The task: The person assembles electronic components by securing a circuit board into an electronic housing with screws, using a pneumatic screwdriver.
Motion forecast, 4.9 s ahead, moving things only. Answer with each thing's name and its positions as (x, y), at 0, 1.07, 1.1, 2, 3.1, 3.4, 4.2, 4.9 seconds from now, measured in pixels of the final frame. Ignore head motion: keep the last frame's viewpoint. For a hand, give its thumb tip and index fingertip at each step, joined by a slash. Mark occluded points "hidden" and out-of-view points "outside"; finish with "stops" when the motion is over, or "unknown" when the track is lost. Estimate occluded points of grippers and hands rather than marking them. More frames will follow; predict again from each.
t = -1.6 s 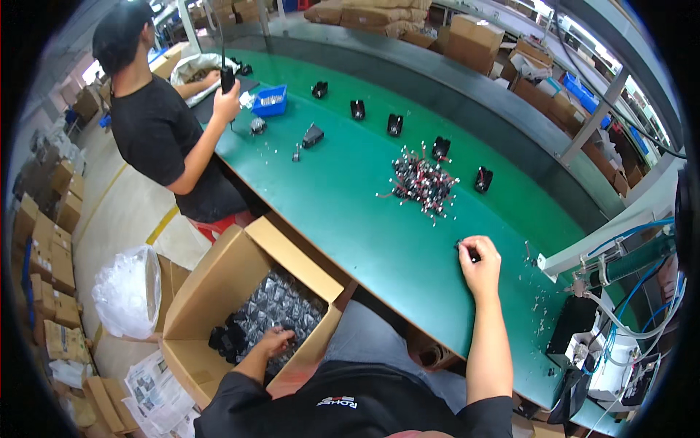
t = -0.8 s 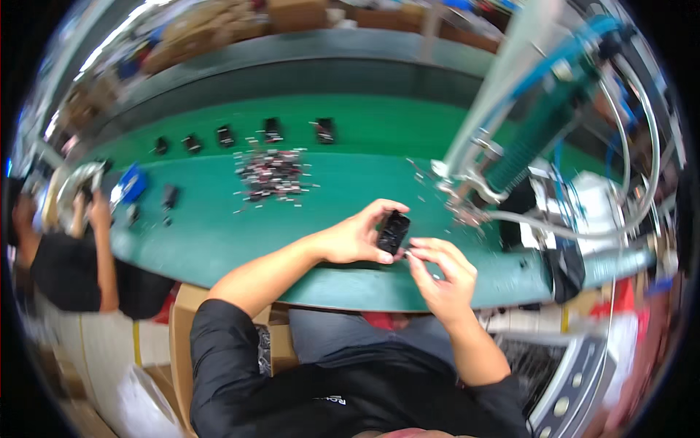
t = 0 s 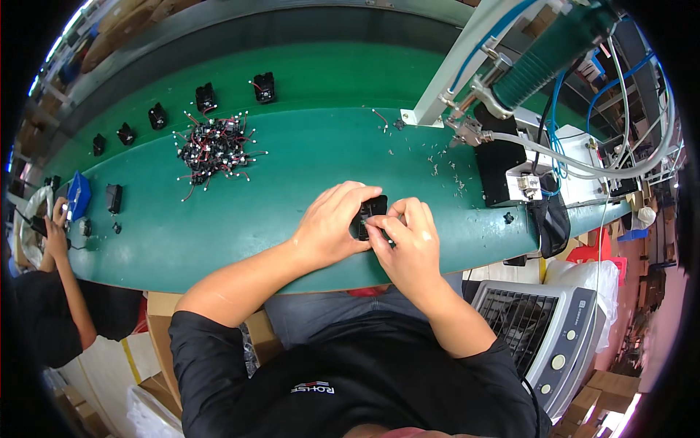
green pneumatic screwdriver: (541, 64) (548, 109) (548, 109) (477, 119) (486, 122) (487, 126) (515, 102) (461, 112)
black plastic housing: (372, 216) (358, 200) (359, 200) (359, 204) stops
small circuit board with wires: (367, 220) (357, 208) (358, 209) hidden hidden hidden hidden hidden
left hand: (369, 234)/(376, 189) (368, 228)/(351, 208) (369, 229)/(352, 208) (372, 231)/(366, 203) (374, 231)/(364, 204) (375, 230)/(364, 203) (371, 229)/(357, 204) (372, 230)/(366, 181)
right hand: (374, 230)/(377, 224) (588, 98)/(528, 59) (594, 107)/(530, 57) (535, 170)/(416, 90) (547, 173)/(422, 91) (545, 177)/(420, 93) (604, 155)/(475, 49) (518, 162)/(403, 86)

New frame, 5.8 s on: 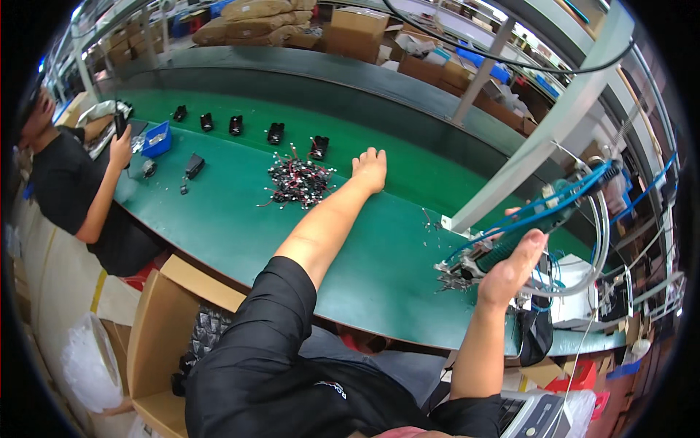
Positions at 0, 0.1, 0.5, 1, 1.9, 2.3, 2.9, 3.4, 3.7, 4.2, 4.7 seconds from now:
green pneumatic screwdriver: (523, 235) (527, 232) (544, 204) (544, 204) (544, 204) (544, 204) (544, 204) (544, 204) (544, 204) (544, 204) (538, 215)
black plastic housing: (380, 196) (377, 189) (367, 160) stops
black plastic housing: hidden hidden hidden hidden hidden (274, 288) (385, 265) (393, 259) stops
small circuit board with wires: hidden hidden hidden hidden (384, 266) (378, 265) (397, 269) (399, 266) (400, 264) (390, 265) (394, 270)
left hand: (383, 180)/(384, 152) (381, 183)/(390, 154) (240, 326)/(246, 315) (238, 390)/(236, 386) (219, 362)/(213, 363) (278, 297)/(277, 270) (376, 282)/(398, 262) (390, 288)/(410, 246) (396, 281)/(416, 243) (392, 278)/(408, 244) (393, 290)/(390, 265)
right hand: (545, 237)/(536, 206) (545, 245)/(563, 225) (312, 195)/(311, 185) (317, 151)/(322, 144) (385, 268)/(386, 264) (383, 272)/(385, 267) (404, 276)/(407, 273) (401, 276)/(403, 272) (401, 272)/(403, 269) (393, 273)/(395, 267) (586, 194)/(564, 168)

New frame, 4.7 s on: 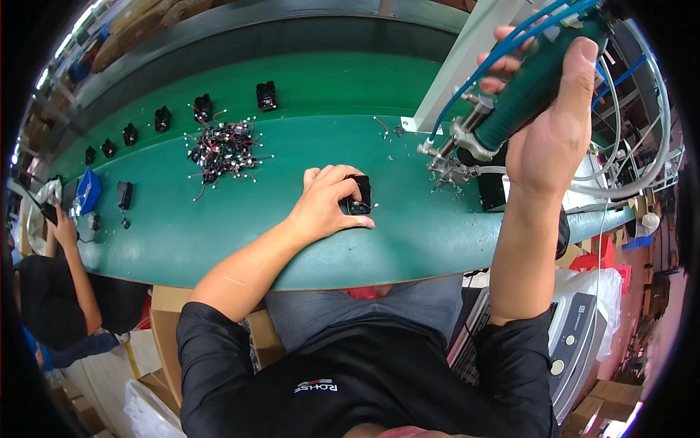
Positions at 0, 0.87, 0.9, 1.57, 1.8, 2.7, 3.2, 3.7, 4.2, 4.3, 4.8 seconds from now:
green pneumatic screwdriver: (525, 93) (474, 107) (465, 110) (458, 119) (464, 125) (439, 109) (467, 68) (519, 117) (503, 85) stops
black plastic housing: (358, 195) (361, 200) (360, 200) (360, 198) (360, 198) (360, 201) (355, 184) (315, 136) (280, 96) stops
left hand: (367, 227)/(352, 200) (374, 224)/(365, 198) (374, 225)/(366, 197) (374, 224)/(365, 197) (374, 224)/(364, 198) (374, 226)/(366, 177) (364, 205)/(354, 157) (322, 110)/(312, 74) (216, 348)/(213, 346) (236, 370)/(233, 372) (250, 372)/(243, 368)
right hand: (592, 56)/(539, 22) (540, 146)/(428, 71) (527, 152)/(421, 78) (486, 158)/(419, 100) (475, 167)/(414, 108) (453, 144)/(400, 88) (517, 93)/(436, 48) (553, 148)/(540, 89) (266, 156)/(264, 147) (262, 153)/(265, 145) (314, 165)/(315, 157)

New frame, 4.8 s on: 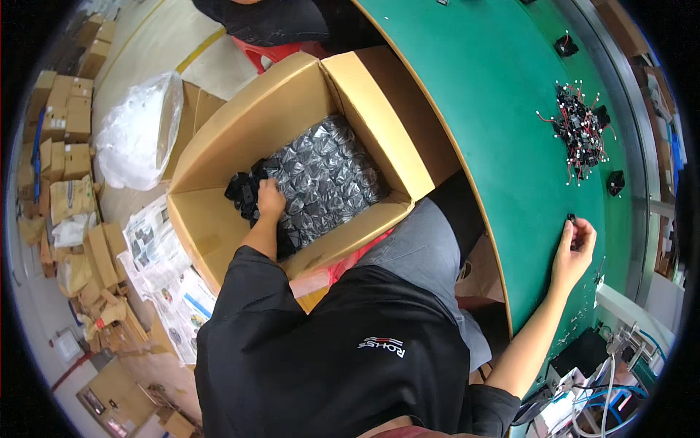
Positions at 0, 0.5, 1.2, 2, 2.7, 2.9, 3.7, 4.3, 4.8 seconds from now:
black plastic housing: hidden hidden (511, 244) (554, 295) (553, 289) (557, 292) (553, 281) (552, 282) (557, 279)
small circuit board with wires: (571, 219) (566, 230) (554, 234) (553, 307) (552, 295) (559, 297) (547, 283) stops
left hand: (281, 190)/(279, 180) (283, 171)/(283, 160) (536, 223)/(543, 228) (534, 304)/(570, 291) (534, 295)/(571, 293) (538, 298)/(569, 294) (532, 295)/(548, 283) (534, 299)/(546, 284) (539, 296)/(551, 278)
right hand: (571, 222)/(576, 220) (562, 234)/(570, 222) (553, 240)/(560, 243) (548, 312)/(556, 314) (548, 304)/(556, 301) (547, 311)/(563, 303) unknown

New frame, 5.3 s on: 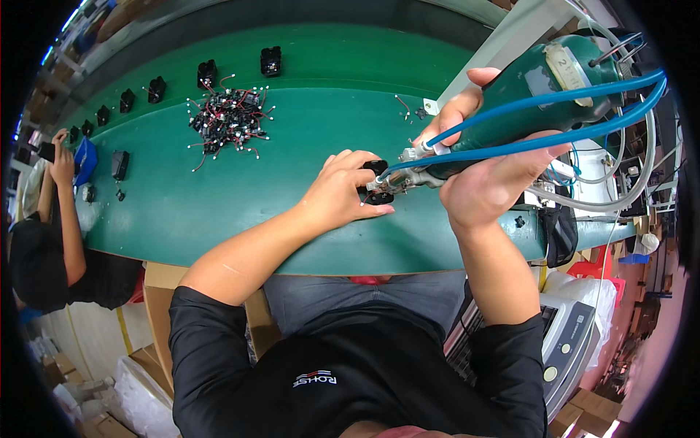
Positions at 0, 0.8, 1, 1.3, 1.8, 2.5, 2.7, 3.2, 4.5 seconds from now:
green pneumatic screwdriver: (514, 112) (544, 91) (527, 86) (482, 98) (522, 82) (486, 96) (487, 97) (485, 93) (543, 70)
left hand: (386, 211)/(371, 190) (380, 211)/(375, 175) (384, 213)/(380, 165) (381, 211)/(382, 160) (382, 216)/(379, 163) (386, 211)/(383, 158) stops
right hand: (583, 165)/(469, 66) (654, 157)/(522, 18) (614, 152)/(495, 33) (538, 145)/(440, 68) (592, 124)/(482, 41) (543, 138)/(438, 62) (542, 144)/(439, 64) (545, 137)/(445, 64) (603, 78)/(541, 27)

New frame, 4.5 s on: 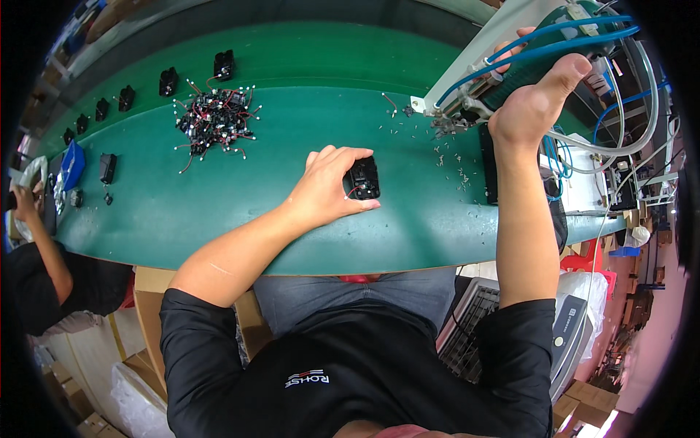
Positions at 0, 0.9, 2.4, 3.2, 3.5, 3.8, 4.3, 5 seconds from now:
green pneumatic screwdriver: (530, 68) (528, 71) (552, 74) (554, 74) (567, 75) (550, 75) (558, 69) (548, 75)
right hand: (592, 75)/(530, 25) (594, 87)/(506, 30) (630, 91)/(530, 18) (621, 95)/(524, 21) (633, 92)/(531, 15) (609, 96)/(515, 31) (623, 94)/(526, 25) (613, 104)/(515, 35)

